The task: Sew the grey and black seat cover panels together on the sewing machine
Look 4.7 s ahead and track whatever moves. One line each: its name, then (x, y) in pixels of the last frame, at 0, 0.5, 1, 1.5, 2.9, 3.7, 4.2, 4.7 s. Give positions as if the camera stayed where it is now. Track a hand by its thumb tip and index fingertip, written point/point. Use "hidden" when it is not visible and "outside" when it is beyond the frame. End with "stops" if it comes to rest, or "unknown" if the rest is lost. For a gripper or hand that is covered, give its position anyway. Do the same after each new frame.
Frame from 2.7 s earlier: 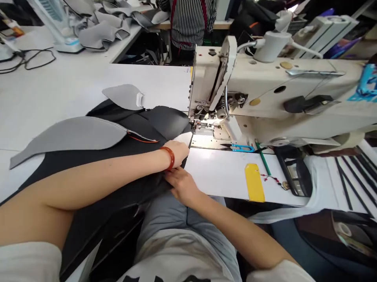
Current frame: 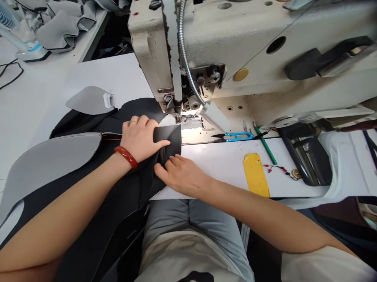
long curved grey fabric panel: (50, 159) (71, 155) (77, 144) (74, 137) (81, 173) (86, 204) (89, 182) (90, 180)
black seat cover with orange stripe: (100, 180) (105, 176) (111, 169) (96, 206) (123, 201) (115, 210) (124, 220) (123, 220)
left hand: (166, 137)/(159, 128) (169, 152)/(172, 154) (176, 134)/(177, 136) (163, 140)/(162, 124) (178, 136)/(179, 137) (170, 134)/(173, 132) (174, 143)/(176, 140) (173, 141)/(179, 130)
right hand: (165, 168)/(161, 166) (173, 180)/(169, 173) (174, 155)/(173, 157) (143, 206)/(136, 198) (175, 155)/(171, 154) (160, 172)/(156, 160) (148, 243)/(148, 244) (150, 235)/(151, 237)

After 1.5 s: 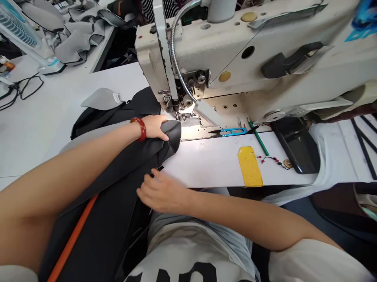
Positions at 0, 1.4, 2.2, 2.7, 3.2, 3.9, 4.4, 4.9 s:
long curved grey fabric panel: (88, 138) (95, 167) (99, 196) (100, 177) (101, 175) (97, 179) (98, 177) (100, 172)
black seat cover with orange stripe: (109, 192) (130, 191) (125, 196) (132, 205) stops
left hand: (165, 138)/(164, 124) (178, 134)/(179, 135) (170, 132)/(174, 131) (174, 140)/(176, 138) (173, 138)/(179, 129) (175, 135)/(178, 128) (173, 136)/(178, 134) (174, 134)/(178, 134)
right hand: (148, 193)/(141, 187) (175, 151)/(173, 151) (162, 165)/(159, 155) (153, 226)/(152, 227) (154, 220)/(155, 222) (164, 213)/(158, 217) (204, 118)/(200, 113) (156, 196)/(150, 190)

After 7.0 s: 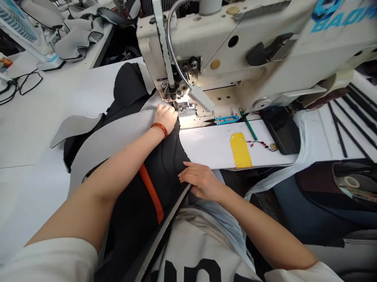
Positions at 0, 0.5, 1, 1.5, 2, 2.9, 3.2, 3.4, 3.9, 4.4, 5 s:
long curved grey fabric panel: (106, 141) (104, 145) (97, 173) (111, 152) (95, 136) (104, 141) (99, 139) (103, 140) (103, 138) (105, 141) (104, 134)
black seat cover with orange stripe: (144, 184) (142, 195) (160, 218) (163, 204) (159, 195) (165, 202) (172, 200) (172, 198) (176, 198) (176, 198) (175, 194)
left hand: (170, 117)/(174, 120) (132, 167)/(156, 158) (111, 223)/(127, 216) (131, 188)/(150, 179) (163, 117)/(167, 108) (169, 124)/(174, 121) (169, 121)/(172, 124) (168, 123)/(174, 123) (173, 117)/(177, 118) (170, 127)/(178, 126) (165, 124)/(176, 116)
right hand: (193, 183)/(182, 186) (186, 174)/(174, 174) (199, 156)/(191, 157) (160, 140)/(168, 130) (161, 139)/(167, 124) (180, 153)/(183, 137) (186, 158)/(180, 146) (187, 156)/(182, 145) (186, 150)/(182, 140) (191, 137)/(186, 130) (185, 124)/(180, 122)

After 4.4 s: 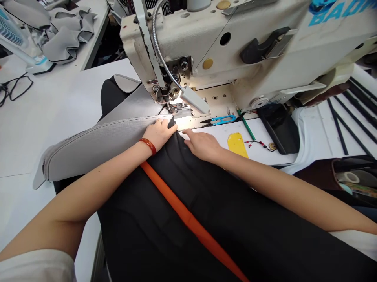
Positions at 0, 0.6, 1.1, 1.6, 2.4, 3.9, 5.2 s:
long curved grey fabric panel: (97, 149) (96, 142) (98, 148) (98, 143) (105, 142) (112, 135) (118, 142)
black seat cover with orange stripe: (174, 204) (173, 199) (169, 198) (172, 197) (178, 188) (134, 196) (149, 188)
left hand: (165, 130)/(174, 128) (159, 128)/(170, 119) (162, 121)/(167, 115) (164, 121)/(170, 120) (164, 126)/(166, 122) (74, 258)/(94, 241) (159, 136)/(162, 123)
right hand: (186, 140)/(182, 133) (180, 127)/(175, 124) (175, 147)/(173, 135) (188, 145)/(177, 137) (186, 133)/(177, 129) (170, 126)/(167, 136) (173, 178)/(171, 169)

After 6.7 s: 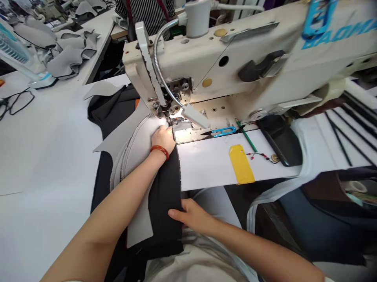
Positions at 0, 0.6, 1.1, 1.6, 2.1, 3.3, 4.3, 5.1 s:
long curved grey fabric panel: (135, 157) (133, 145) (144, 158) (140, 158) (137, 142) (143, 166) (146, 141) (154, 137)
black seat cover with orange stripe: (150, 184) (162, 180) (138, 194) (135, 195) (143, 188) (153, 178) (141, 179) (131, 161)
narrow grey strip with black edge: hidden (371, 120) outside (199, 162) (186, 163) (180, 159) (177, 156) (177, 151)
left hand: (170, 134)/(171, 133) (164, 142)/(167, 141) (181, 148)/(170, 140) (166, 142)/(169, 142) (161, 137)/(166, 140) (171, 144)/(172, 139) (166, 142)/(169, 138) (172, 145)/(170, 142)
right hand: (168, 216)/(168, 215) (353, 125)/(346, 126) outside (193, 157)/(193, 139) (177, 162)/(176, 146) (176, 159)/(171, 157) (169, 168)/(163, 162) (178, 156)/(176, 159)

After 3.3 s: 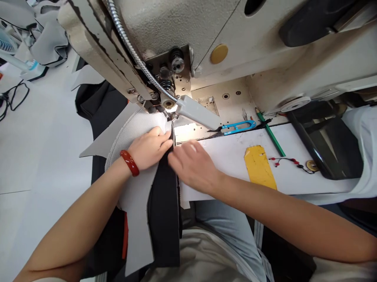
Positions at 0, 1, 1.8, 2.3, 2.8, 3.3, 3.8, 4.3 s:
long curved grey fabric panel: (135, 172) (138, 142) (147, 137) (147, 130) (145, 132) (148, 128) (148, 126) (147, 118)
black seat cover with orange stripe: (147, 188) (133, 189) (120, 170) (124, 164) (122, 162) (123, 161) (123, 157) (126, 147)
narrow grey strip with black edge: (180, 164) (177, 160) (175, 154) (174, 150) (175, 146) (175, 146) (173, 143) (173, 137)
left hand: (168, 145)/(171, 137) (163, 142)/(167, 135) (170, 145)/(168, 140) (170, 130)/(170, 131) (158, 150)/(162, 135) (169, 149)/(166, 145) (165, 139)/(168, 142) (172, 127)/(170, 132)
right hand: (174, 166)/(169, 161) (167, 175)/(160, 167) (177, 161)/(175, 163) (176, 151)/(173, 153) (172, 161)/(173, 168) (173, 161)/(174, 170) (175, 156)/(169, 151) (177, 152)/(175, 152)

